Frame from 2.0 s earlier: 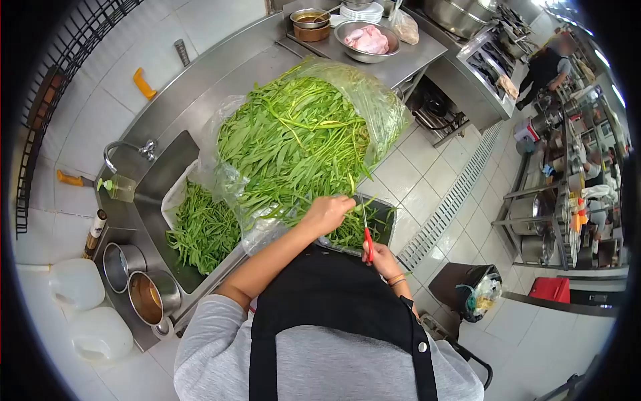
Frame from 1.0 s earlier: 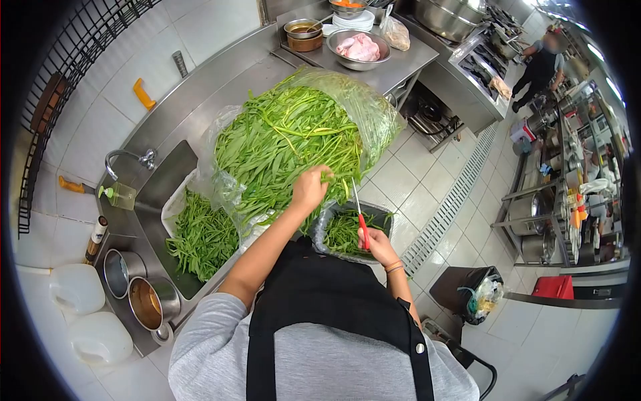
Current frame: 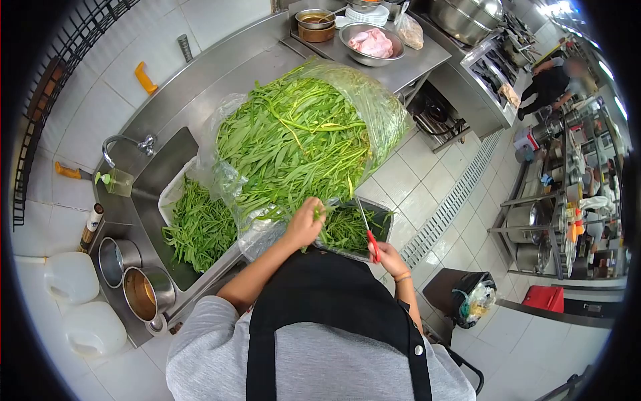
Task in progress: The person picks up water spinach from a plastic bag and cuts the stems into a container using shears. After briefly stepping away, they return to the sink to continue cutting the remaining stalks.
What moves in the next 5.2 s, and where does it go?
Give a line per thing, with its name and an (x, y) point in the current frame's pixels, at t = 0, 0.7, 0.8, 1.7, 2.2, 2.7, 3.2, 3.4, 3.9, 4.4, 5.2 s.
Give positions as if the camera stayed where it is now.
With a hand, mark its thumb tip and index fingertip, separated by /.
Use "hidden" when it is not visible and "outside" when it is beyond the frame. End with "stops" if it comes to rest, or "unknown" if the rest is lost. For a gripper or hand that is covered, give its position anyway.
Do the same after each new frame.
red-handled kitchen shears: (370, 236) (362, 218) (366, 225) (374, 260) (343, 224) (350, 236) (369, 253) (369, 253) (333, 217) (350, 237) (343, 216)
handful of water spinach stalks: hidden (311, 197) (318, 202) (313, 207) (312, 204) (327, 214) (338, 222) hidden hidden hidden hidden
leafy water spinach bunch: hidden hidden hidden hidden hidden hidden hidden (302, 191) (304, 204) (282, 215) hidden
left hand: (322, 213)/(318, 210) (313, 188)/(316, 180) (327, 204)/(330, 195) (319, 210)/(309, 203) (312, 210)/(309, 200) (327, 220)/(329, 211) (333, 231)/(334, 216) (305, 196)/(299, 183) (299, 210)/(303, 196) (288, 208)/(284, 202) (241, 185)/(238, 177)
right hand: (368, 245)/(369, 258) (363, 233)/(366, 241) (367, 242)/(369, 249) (371, 268)/(387, 272) (344, 238)/(359, 243) (349, 255)/(357, 255) (367, 266)/(370, 274) (369, 264)/(372, 272) (334, 226)/(337, 240) (350, 254)/(355, 259) (339, 231)/(347, 239)

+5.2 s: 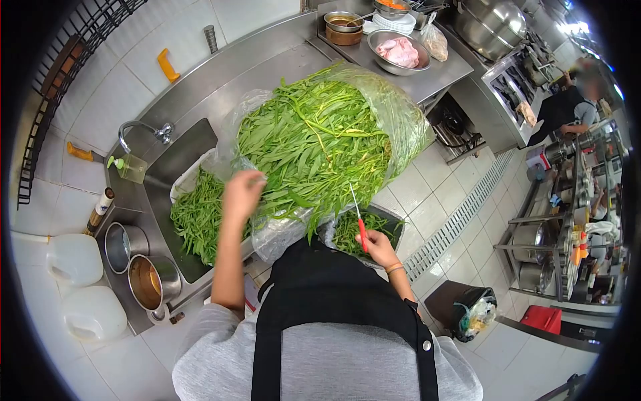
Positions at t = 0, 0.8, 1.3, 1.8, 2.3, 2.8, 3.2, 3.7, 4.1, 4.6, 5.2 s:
red-handled kitchen shears: (361, 223) (356, 234) (371, 255) (365, 232) (353, 226) (382, 236) (360, 181) (363, 239) (346, 220) (380, 252) (362, 236)
water spinach stalk: hidden (336, 180) (357, 223) hidden hidden hidden hidden hidden hidden hidden hidden
bunch of water spinach stems: hidden hidden hidden (323, 185) (317, 208) (315, 191) (305, 195) (311, 207) (310, 210) (189, 187) hidden
left hand: (262, 184)/(259, 175) (331, 185)/(330, 180) (359, 234)/(356, 227) (326, 184)/(322, 180) (318, 212)/(313, 207) (311, 189)/(307, 182) (306, 200)/(299, 195) (310, 211)/(303, 205) (305, 213)/(304, 207) (202, 193)/(192, 187) (322, 201)/(318, 197)
right hand: (356, 237)/(363, 246) (356, 251)/(357, 255) (369, 268)/(369, 275) (364, 244)/(363, 257) (352, 240)/(353, 250) (371, 243)/(378, 245) (354, 196)/(363, 192) (364, 247)/(364, 257) (349, 233)/(351, 242) (377, 264)/(377, 268) (360, 243)/(361, 256)

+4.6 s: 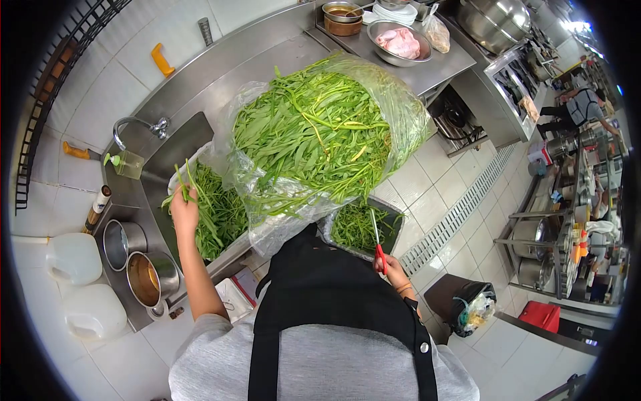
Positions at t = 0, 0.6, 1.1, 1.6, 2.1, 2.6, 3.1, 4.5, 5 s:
red-handled kitchen shears: (379, 248) (360, 231) (360, 235) (380, 253) (379, 212) (367, 228) (384, 252) (396, 206) (401, 224)
water spinach sprig: hidden (315, 189) (324, 216) (247, 196) hidden hidden hidden hidden hidden
water spinach stalk: hidden hidden hidden hidden (362, 159) (343, 186) (357, 220) hidden hidden
long thick water spinach stalk: (335, 124) (335, 124) (335, 124) (335, 124) (335, 124) (335, 124) (335, 124) (260, 21) (251, 26)
left hand: (197, 189)/(187, 183) (319, 195)/(315, 191) (330, 219)/(324, 214) (253, 202)/(248, 191) (366, 170)/(363, 164) (348, 188)/(343, 184) (362, 230)/(361, 223) (237, 52)/(233, 44) (134, 37)/(140, 28)
right hand: (376, 260)/(375, 264) (358, 239)/(359, 252) (359, 249)/(362, 256) (374, 264)/(377, 273) (376, 217)/(374, 232) (361, 243)/(361, 250) (378, 264)/(378, 274) (397, 207)/(385, 224) (402, 228)/(387, 241)

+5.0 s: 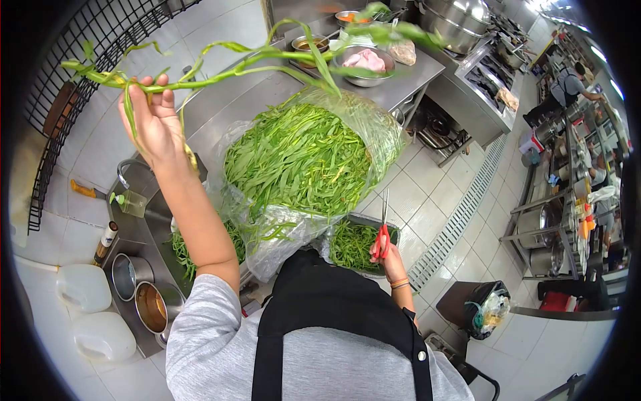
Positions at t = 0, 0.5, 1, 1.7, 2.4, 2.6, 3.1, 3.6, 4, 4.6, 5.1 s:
red-handled kitchen shears: (384, 232) (393, 234) (361, 235) (353, 237) (374, 267) (377, 265) (368, 264) (372, 269) (365, 263) (377, 269) (376, 271)
long thick water spinach stalk: (215, 77) (268, 30) (274, 111) (350, 147) (358, 221) (365, 223) (368, 238) hidden hidden hidden hidden
loose water spinach leaves: hidden hidden hidden hidden (276, 230) (276, 230) (276, 230) (276, 230) (277, 227) (343, 229) hidden
left hand: (132, 92)/(135, 84) (258, 34)/(260, 28) (264, 134)/(255, 134) (295, 168)/(295, 162) (353, 228)/(350, 224) (354, 227)/(351, 224) (359, 248)/(358, 243) (231, 221)/(224, 215) (275, 232)/(268, 221) (343, 239)/(344, 221) (290, 137)/(288, 132)
right hand: (385, 235)/(374, 251) (393, 239)/(384, 254) (358, 244)/(358, 257) (342, 259)/(357, 239) (381, 268)/(369, 284) (391, 265)/(373, 281) (370, 256)/(368, 274) (370, 258)/(373, 278) (362, 254)/(367, 273) (376, 263)/(376, 281) (372, 264)/(376, 284)

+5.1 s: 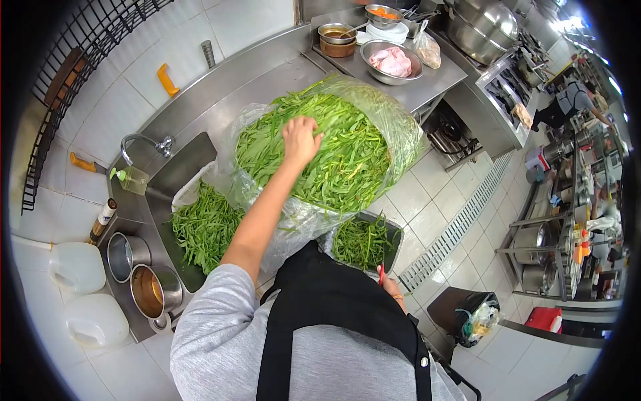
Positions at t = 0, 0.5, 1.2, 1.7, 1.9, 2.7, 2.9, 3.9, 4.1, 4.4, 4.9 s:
red-handled kitchen shears: (382, 272) (375, 255) (385, 250) (388, 271) (384, 267) (375, 252) (363, 234) (371, 271) (374, 268) (377, 262) (352, 236)
leafy water spinach stalk: hidden (327, 169) (372, 225) (378, 223) (381, 236) hidden hidden hidden hidden hidden hidden
leafy water spinach stalk: hidden hidden hidden hidden hidden (322, 148) (329, 168) (335, 226) hidden hidden hidden
left hand: (313, 128)/(311, 122) (335, 170)/(328, 169) (354, 218)/(361, 208) (369, 226)/(369, 218) (373, 246)/(370, 236) (314, 154)/(306, 146) (324, 176)/(319, 170) (352, 233)/(346, 229) (340, 180)/(326, 180) (322, 150)/(312, 154) (315, 151)/(301, 150)
right hand: (379, 265)/(380, 285) (370, 257)/(376, 272) (392, 252)/(376, 271) (396, 277)/(383, 291) (389, 273)/(382, 290) (376, 259)/(370, 274) (368, 245)/(359, 261) (368, 272)/(369, 283) (372, 266)/(372, 281) (376, 258)/(373, 275) (347, 252)/(348, 255)

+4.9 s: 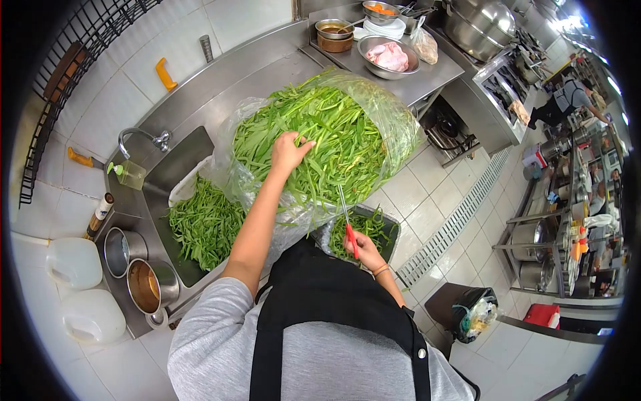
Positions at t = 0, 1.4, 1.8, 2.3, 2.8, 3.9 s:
red-handled kitchen shears: (349, 228) (360, 231) (375, 260) (369, 255) (374, 261) (369, 252)
leafy water spinach bunch: (304, 142) (339, 199) (353, 229) (358, 226) (217, 189) hidden
left hand: (312, 143)/(298, 142) (335, 208)/(332, 199) (364, 245)/(362, 235) (360, 239)/(355, 227) (214, 182)/(205, 180) (280, 129)/(278, 133)
right hand: (344, 244)/(345, 247) (365, 245)/(360, 259) (376, 257)/(372, 273) (367, 255)/(368, 268) (373, 253)/(373, 271) (365, 254)/(371, 269)

